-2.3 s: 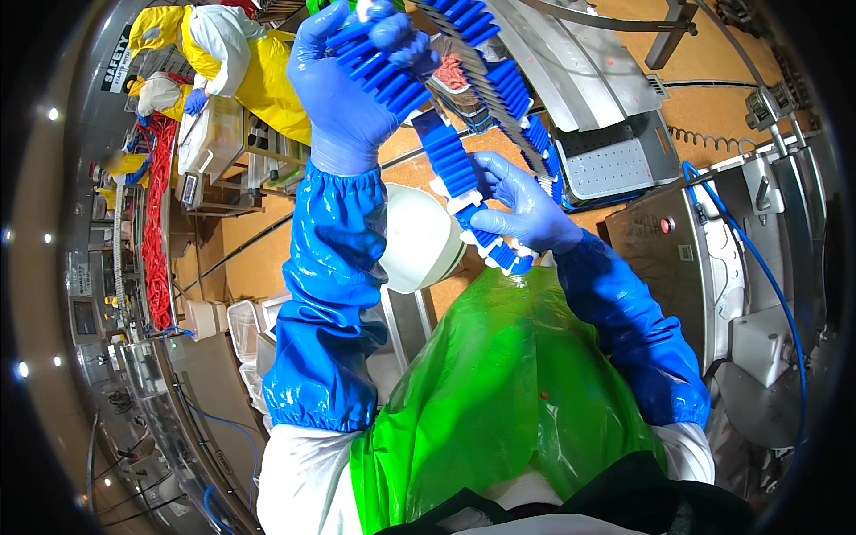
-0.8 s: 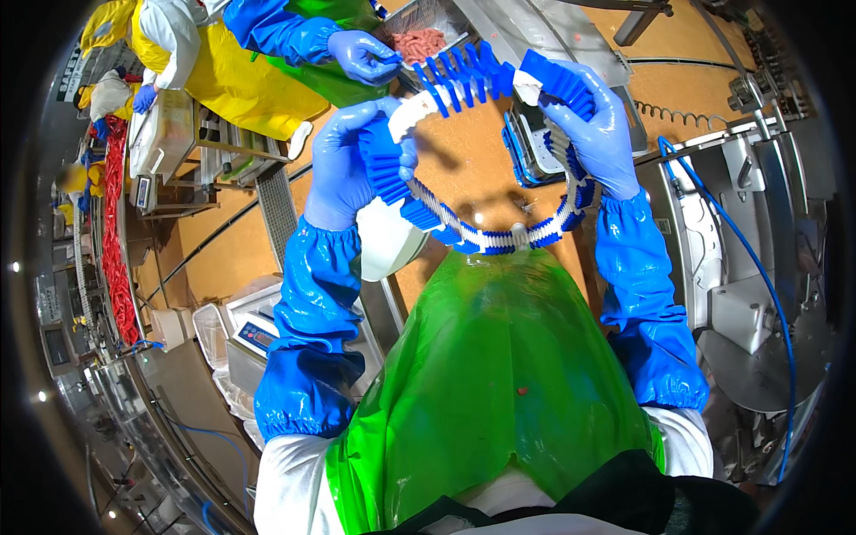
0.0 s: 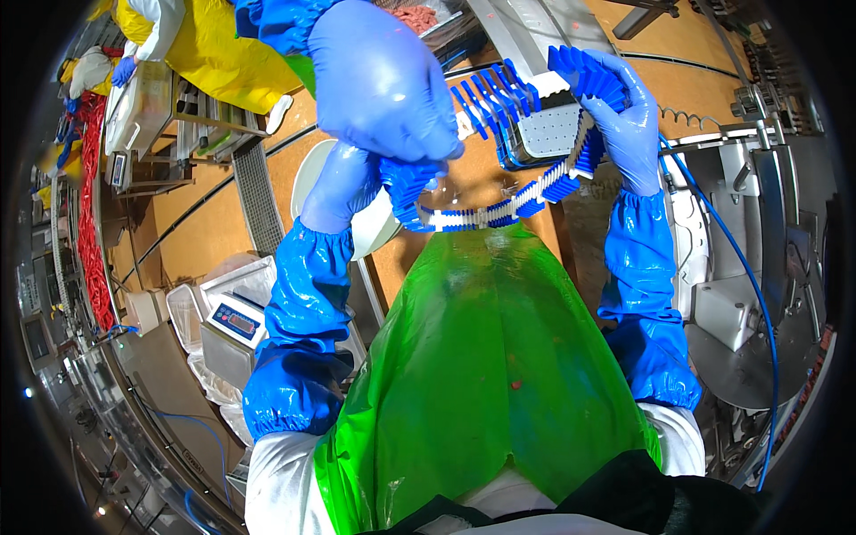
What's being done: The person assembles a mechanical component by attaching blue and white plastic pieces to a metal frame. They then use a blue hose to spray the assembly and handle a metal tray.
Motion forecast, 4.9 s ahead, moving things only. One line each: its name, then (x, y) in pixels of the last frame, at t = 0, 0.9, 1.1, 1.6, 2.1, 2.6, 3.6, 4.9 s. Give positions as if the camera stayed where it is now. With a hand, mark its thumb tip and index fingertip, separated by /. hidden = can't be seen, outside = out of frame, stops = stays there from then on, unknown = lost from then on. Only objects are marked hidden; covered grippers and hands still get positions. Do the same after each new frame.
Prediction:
blue and white plastic chain loop: (502, 147) (520, 157) (525, 150) (530, 145) (527, 141) (511, 155) (535, 156) (462, 150)
left hand: (381, 108)/(410, 110) (436, 120)/(479, 128) (463, 109)/(490, 134) (493, 98)/(506, 130) (491, 88)/(511, 122) (516, 106)/(524, 137) (516, 91)/(516, 112) (463, 143)/(471, 159)
right hand: (582, 96)/(588, 55) (589, 86)/(593, 62) (591, 86)/(595, 61) (592, 96)/(597, 64) (588, 104)/(591, 63) (530, 143)/(530, 96) (562, 138)/(560, 128) outside

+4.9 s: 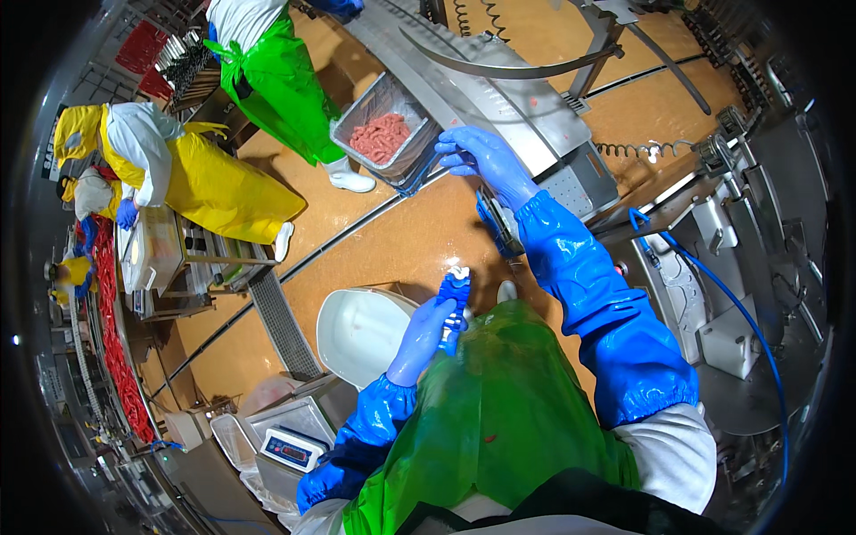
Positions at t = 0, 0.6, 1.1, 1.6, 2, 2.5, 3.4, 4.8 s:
blue and white plastic chain loop: (453, 305) (456, 294) (449, 305) (451, 302) (449, 310) (443, 320) (428, 339) (407, 420)
left hand: (453, 300)/(463, 309) (443, 291)/(453, 298) (436, 301)/(448, 307) (435, 306)/(448, 310) (436, 322)/(449, 322) (432, 327)/(446, 325) (434, 348)/(448, 346) (404, 462)/(414, 443)
right hand: (460, 130)/(443, 138) (480, 119)/(464, 123) (468, 115)/(453, 122) (465, 95)/(447, 103) (451, 104)/(429, 113) (463, 154)/(442, 165) (437, 163)/(422, 173) (377, 284)/(369, 301)

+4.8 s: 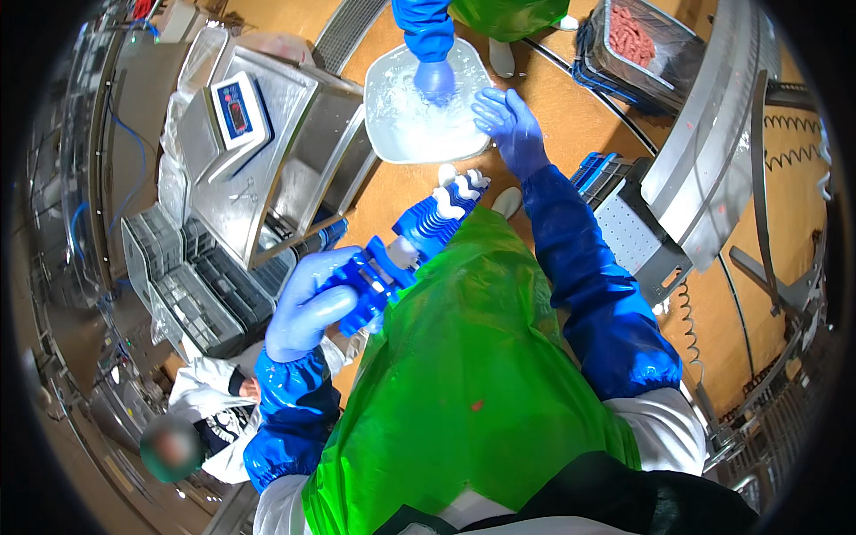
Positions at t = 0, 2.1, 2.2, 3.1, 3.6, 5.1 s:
blue and white plastic chain loop: (408, 247) hidden hidden (114, 277) (161, 246) (194, 202)
small white plastic blocks: hidden (316, 154) (290, 164) hidden hidden (268, 93)
right hand: (513, 91)/(483, 88) (301, 135)/(307, 145) (276, 148)/(280, 155) (267, 193)/(269, 190) (266, 202)/(274, 196) (256, 86)/(256, 79)

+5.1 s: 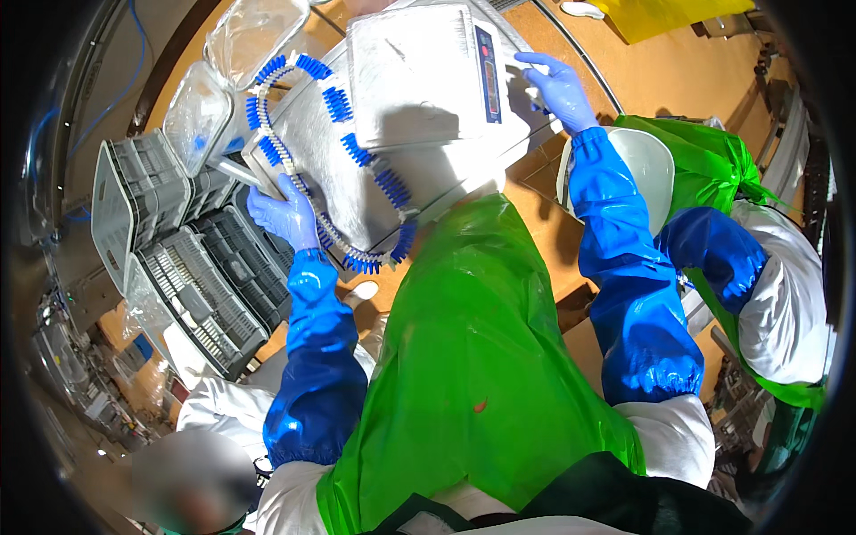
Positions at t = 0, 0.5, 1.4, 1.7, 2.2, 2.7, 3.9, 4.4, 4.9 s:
digital weighing scale: (425, 78) (422, 79) (433, 65) (434, 65) (434, 99) stops
small blue plastic link: hidden hidden hidden hidden hidden (434, 184) (424, 212) (378, 191) (405, 219)
small white plastic blocks: (530, 88) hidden hidden hidden (513, 144) (477, 171) (507, 195) (509, 201) (491, 214)
white plastic link: hidden hidden hidden hidden hidden hidden hidden (493, 191) (480, 178)
left hand: (292, 171)/(269, 180) (358, 104)/(345, 103) (366, 71)/(347, 61) (361, 35)/(348, 27) (385, 163)/(378, 152) (452, 185)/(442, 167) (446, 198)/(450, 180) (394, 188)/(388, 169) (409, 203)/(403, 181)
right hand: (523, 70)/(513, 57) (489, 75)/(483, 51) (488, 102)/(492, 55) (477, 111)/(492, 60) (515, 117)/(488, 120) (489, 144)/(453, 145) (475, 190)/(463, 174) (518, 158)/(476, 154) (492, 167)/(457, 173)

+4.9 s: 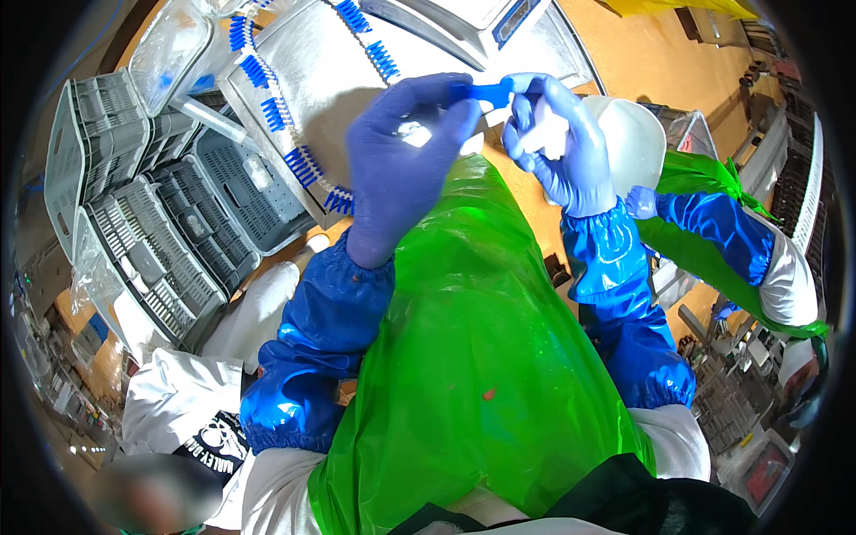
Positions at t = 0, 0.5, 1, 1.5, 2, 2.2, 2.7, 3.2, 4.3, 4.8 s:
small blue plastic link: (490, 94) (353, 97) (359, 93) (359, 93) (359, 93) (359, 93) hidden hidden hidden hidden
small white plastic blocks: (546, 134) (544, 121) (538, 122) (540, 121) (547, 95) (560, 93) (571, 101) (577, 97) (595, 115) (591, 126)
white plastic link: (530, 97) (515, 84) (499, 80) (441, 82) (503, 103) (510, 96) (537, 96) (543, 99) (544, 104) (545, 108)
left hand: (455, 104)/(450, 79) (346, 105)/(336, 101) (493, 106)/(486, 66) (467, 99)/(458, 63) (516, 134)/(502, 112) (488, 104)/(501, 110) (499, 78)/(528, 124) (522, 77)/(541, 141) (532, 114)/(547, 97) (546, 120)/(554, 103)
right hand: (555, 82)/(509, 84) (571, 78)/(514, 63) (568, 77)/(504, 62) (569, 74)/(505, 59) (583, 73)/(548, 73) (595, 71)/(567, 63) (579, 104)/(557, 66) (578, 100)/(557, 79) (610, 99)/(592, 75) (600, 103)/(582, 81)

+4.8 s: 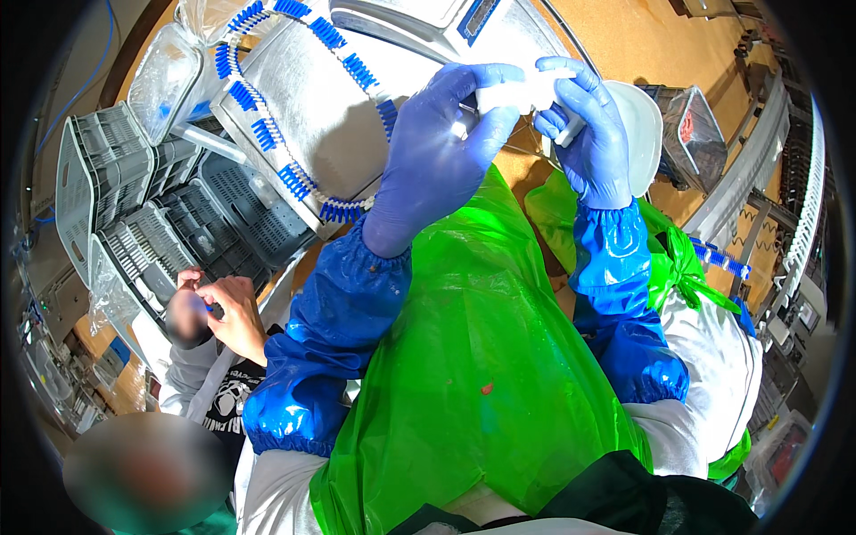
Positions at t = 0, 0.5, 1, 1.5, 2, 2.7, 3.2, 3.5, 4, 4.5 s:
small white plastic blocks: (559, 107) (555, 129) (522, 124) (529, 125) (507, 110) (446, 93) (416, 96) (414, 94) hidden hidden
white plastic link: (506, 96) (505, 96) (473, 85) (462, 70) (462, 82) hidden hidden hidden hidden hidden
left hand: (504, 107)/(512, 90) (503, 105)/(515, 77) (482, 93)/(480, 70) (476, 81)/(466, 49) (473, 95)/(468, 71) (448, 131)/(416, 93) (410, 144)/(381, 121) (414, 145)/(383, 125) (416, 147)/(385, 123) (397, 137)/(357, 121)
right hand: (564, 83)/(543, 63) (545, 88)/(527, 74) (550, 122)/(494, 83) (573, 153)/(487, 75) (533, 130)/(487, 80) (435, 96)/(431, 85) (409, 99)/(405, 74) (411, 106)/(412, 71) (488, 126)/(488, 98) (611, 142)/(608, 142)

